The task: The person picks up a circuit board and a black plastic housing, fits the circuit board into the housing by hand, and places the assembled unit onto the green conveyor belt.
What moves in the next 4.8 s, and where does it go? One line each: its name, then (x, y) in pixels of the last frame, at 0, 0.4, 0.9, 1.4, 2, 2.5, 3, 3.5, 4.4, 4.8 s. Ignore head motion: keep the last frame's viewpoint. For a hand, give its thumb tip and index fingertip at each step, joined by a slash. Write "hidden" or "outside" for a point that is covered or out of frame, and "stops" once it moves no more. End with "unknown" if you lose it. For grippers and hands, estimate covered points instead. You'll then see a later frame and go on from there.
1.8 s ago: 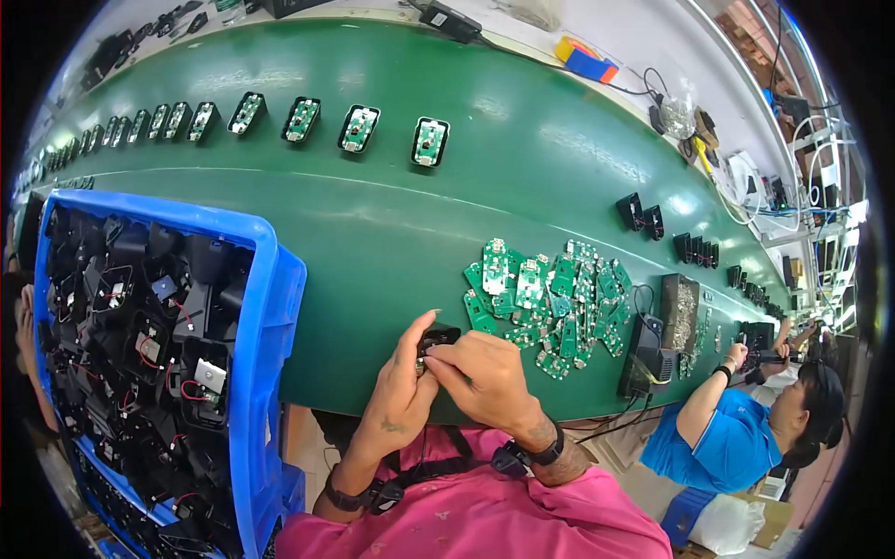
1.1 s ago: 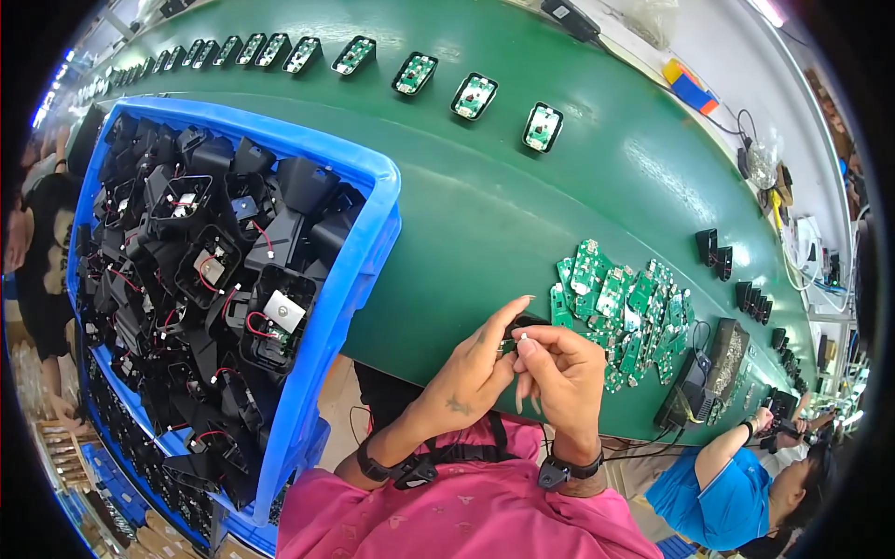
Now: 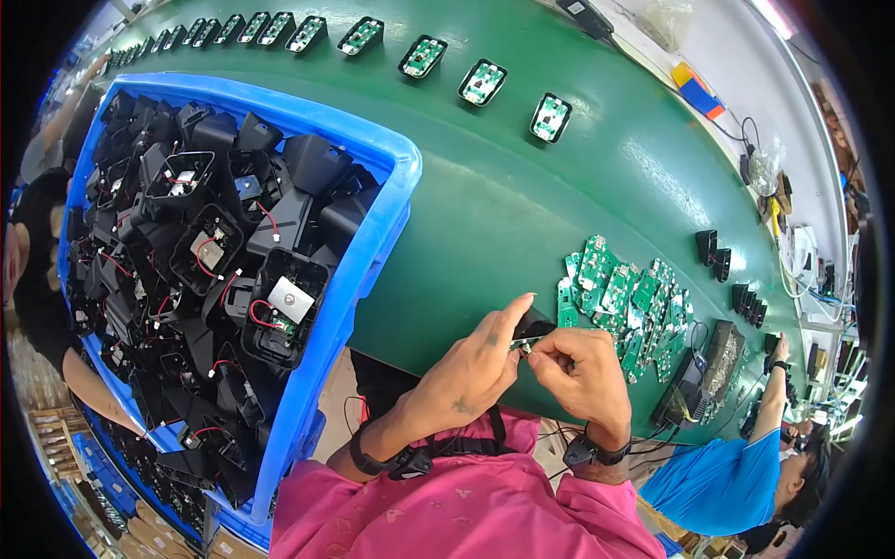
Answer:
black plastic housing: (531, 327) (531, 331) (525, 320) (526, 325) (518, 347) (519, 313) (497, 310) (515, 316) (495, 294) (481, 285)
green circuit board: (523, 344) (523, 346) (523, 339) (529, 334) (530, 351) (513, 345) (498, 333) (513, 333) (498, 292) (485, 281)
left hand: (510, 357)/(522, 297) (512, 359)/(521, 294) (509, 357)/(520, 296) (525, 343)/(533, 284) (530, 352)/(543, 296) (509, 334)/(514, 289) (485, 328)/(473, 281) (488, 337)/(489, 282) (498, 303)/(510, 269) (497, 295)/(484, 256)
right hand: (537, 357)/(540, 356) (537, 361)/(541, 360) (534, 353)/(535, 353) (562, 322)/(565, 332) (554, 324)/(547, 333) (528, 346)/(531, 357) (500, 341)/(506, 353) (516, 331)/(526, 346) (519, 292)/(526, 258) (496, 275)/(503, 247)

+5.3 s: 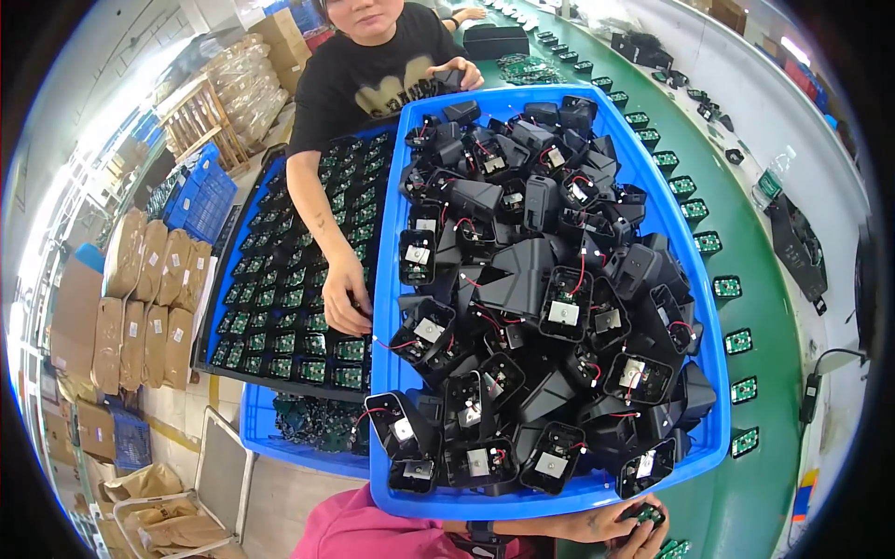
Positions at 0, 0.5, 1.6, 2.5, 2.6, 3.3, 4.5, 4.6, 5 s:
black plastic housing: (643, 516) (661, 493) (747, 475) (758, 460) stops
green circuit board: (647, 516) (666, 486) (748, 474) (759, 459) stops
black plastic housing: outside outside outside (613, 543) (610, 544) (596, 532) (601, 542) (603, 540) (613, 534)
green circuit board: hidden hidden hidden hidden hidden hidden outside outside (621, 549)
left hand: (621, 497)/(635, 478) (635, 491)/(643, 498) (626, 526)/(638, 508) outside/(661, 516) outside/(659, 517) outside/(639, 506) outside/(652, 513) outside/(652, 512) outside/(655, 516)
right hand: (652, 518)/(661, 506) (632, 532)/(639, 518) (729, 486)/(764, 469) (617, 546)/(653, 526) (618, 545)/(653, 526) (662, 557)/outside (644, 554)/(631, 556) (640, 552)/(627, 553) (641, 546)/(628, 547)

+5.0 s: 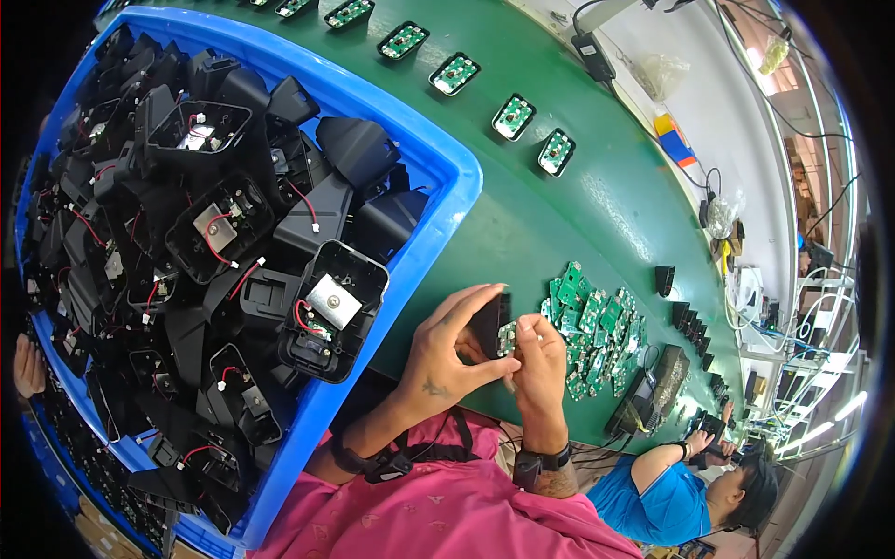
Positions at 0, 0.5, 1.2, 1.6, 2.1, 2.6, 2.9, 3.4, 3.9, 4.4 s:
black plastic housing: (489, 323) (490, 313) (503, 320) (513, 334) (505, 330) (469, 320) (459, 334) (488, 323) (504, 346) (502, 327)
green circuit board: (508, 338) (493, 330) (502, 339) (508, 351) (518, 345) (463, 339) (444, 349) (494, 352) (507, 353) (500, 348)
left hand: (512, 363)/(496, 291) (482, 342)/(483, 286) (488, 350)/(495, 295) (486, 366)/(506, 308) (491, 370)/(508, 315) (457, 363)/(454, 294) (468, 369)/(452, 309) (488, 345)/(500, 309) (492, 349)/(507, 312) (479, 354)/(496, 313)
right hand: (524, 318)/(513, 330) (532, 336)/(530, 328) (515, 352)/(515, 351) (513, 369)/(515, 366) (512, 367)/(512, 367) (483, 351)/(490, 347) (454, 375)/(460, 357) (505, 332)/(510, 335) (518, 346)/(514, 353) (508, 343)/(508, 353)

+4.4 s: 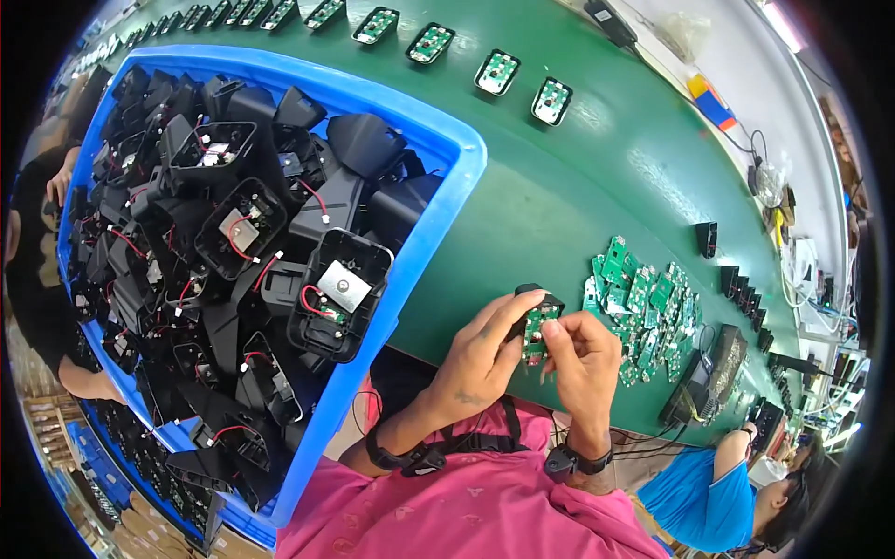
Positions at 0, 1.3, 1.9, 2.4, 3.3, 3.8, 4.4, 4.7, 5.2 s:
black plastic housing: (537, 307) (523, 311) (501, 287) (521, 315) (576, 114) (566, 108) stops
green circuit board: (538, 330) (523, 311) (498, 277) (518, 313) (574, 113) (566, 107) stops
black plastic housing: (706, 239) (706, 239) (706, 239) (706, 239) (706, 239) (706, 239) (681, 246) (552, 316) (558, 309)
left hand: (518, 337)/(531, 292) (507, 320)/(513, 287) (480, 278)/(498, 286) (520, 316)/(518, 284) (498, 314)/(499, 302) (473, 308)/(473, 295) (567, 331)/(557, 274) (575, 338)/(565, 268) (567, 333)/(561, 271)
right hand: (547, 324)/(550, 336) (534, 310)/(530, 287) (541, 313)/(530, 296) (522, 359)/(534, 273) (547, 139)/(578, 101) (605, 153)/(639, 129) (666, 245)/(665, 234) (562, 302)/(570, 277) (566, 315)/(573, 308)

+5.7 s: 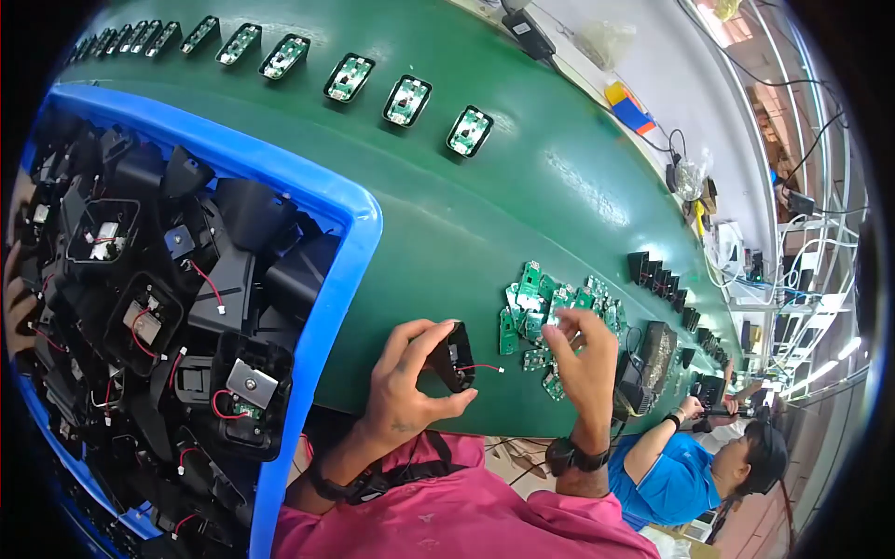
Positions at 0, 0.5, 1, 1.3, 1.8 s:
black plastic housing: (452, 356) (437, 355) (436, 365) (422, 390) (461, 363)
green circuit board: hidden (513, 280) (574, 238) (546, 276) (484, 349)
left hand: (461, 391)/(444, 325) (470, 373)/(436, 305) (472, 380)/(436, 313) (465, 399)/(420, 333) (480, 388)/(445, 321)
right hand: (545, 334)/(554, 313) (515, 291)/(531, 267) (579, 260)/(588, 250) (505, 327)/(494, 336) (483, 337)/(469, 342)

